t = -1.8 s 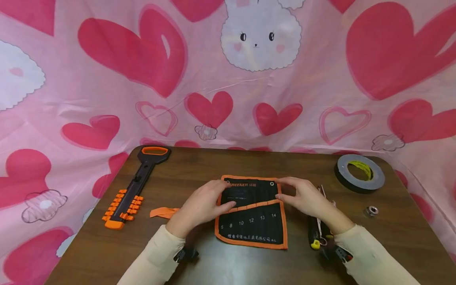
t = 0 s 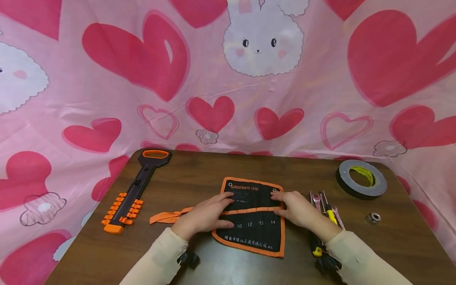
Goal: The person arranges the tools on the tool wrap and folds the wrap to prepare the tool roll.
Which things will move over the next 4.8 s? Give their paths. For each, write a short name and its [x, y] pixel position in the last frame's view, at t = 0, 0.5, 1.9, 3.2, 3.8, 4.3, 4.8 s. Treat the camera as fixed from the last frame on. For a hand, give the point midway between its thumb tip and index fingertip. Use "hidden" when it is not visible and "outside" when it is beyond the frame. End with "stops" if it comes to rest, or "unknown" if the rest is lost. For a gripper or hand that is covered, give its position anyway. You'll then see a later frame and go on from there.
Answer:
left hand: [234, 215] [235, 211] [237, 204] [235, 196] [230, 198] [231, 213] [231, 216]
right hand: [272, 208] [272, 212] [276, 220] [277, 220] [274, 200] [269, 199] [270, 201]

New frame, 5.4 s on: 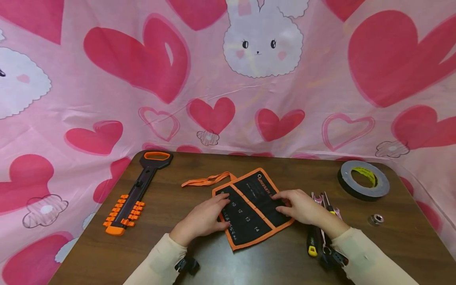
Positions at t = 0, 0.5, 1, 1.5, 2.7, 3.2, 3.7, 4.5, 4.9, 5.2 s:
left hand: [230, 215] [229, 212] [228, 206] [228, 204] [230, 204] [230, 213] [230, 218] stops
right hand: [274, 207] [275, 213] [275, 218] [275, 222] [281, 217] [290, 215] [297, 215] [311, 222] [317, 229] [318, 234]

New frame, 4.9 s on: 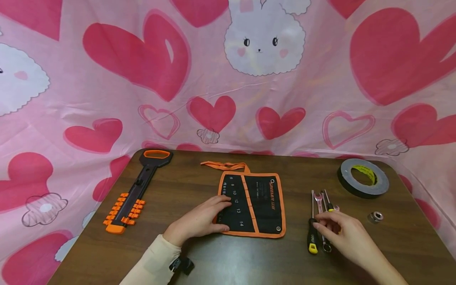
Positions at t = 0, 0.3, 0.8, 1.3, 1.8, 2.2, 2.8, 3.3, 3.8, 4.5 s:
black and yellow flathead screwdriver: [313, 225] [313, 225] [313, 225] [313, 225] [312, 222] [310, 220] [312, 220] [318, 216] [321, 213] [319, 207]
right hand: [317, 227] [319, 232] [316, 236] [311, 238] [312, 240] [313, 239] [314, 238] [321, 230] [327, 224] [330, 214]

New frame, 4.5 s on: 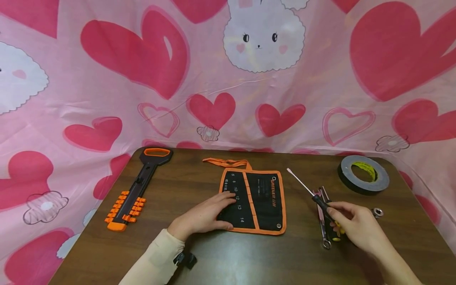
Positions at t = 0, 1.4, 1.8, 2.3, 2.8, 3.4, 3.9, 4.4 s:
black and yellow flathead screwdriver: [319, 203] [297, 207] [295, 212] [291, 216] [286, 217] [281, 219] [275, 219] [270, 219]
right hand: [330, 211] [313, 205] [309, 208] [302, 215] [299, 220] [293, 222] [287, 223] [283, 222]

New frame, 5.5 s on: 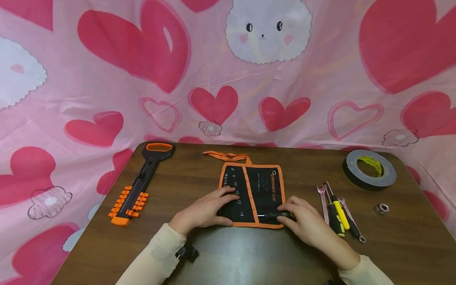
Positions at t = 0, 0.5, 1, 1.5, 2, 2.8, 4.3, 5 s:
right hand: [278, 219] [274, 219] [272, 219] [272, 219] [272, 218] [269, 218] [265, 221] [278, 217]

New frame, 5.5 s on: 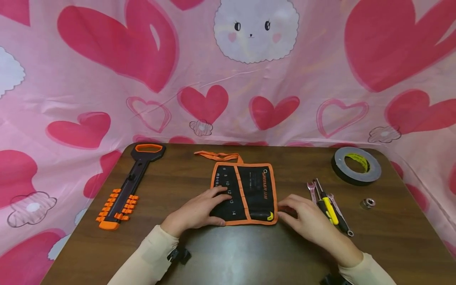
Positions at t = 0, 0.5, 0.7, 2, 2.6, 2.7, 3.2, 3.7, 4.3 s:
right hand: [277, 214] [284, 213] [286, 213] [303, 213] [311, 214] [312, 214] [318, 216] [317, 216] [315, 216]

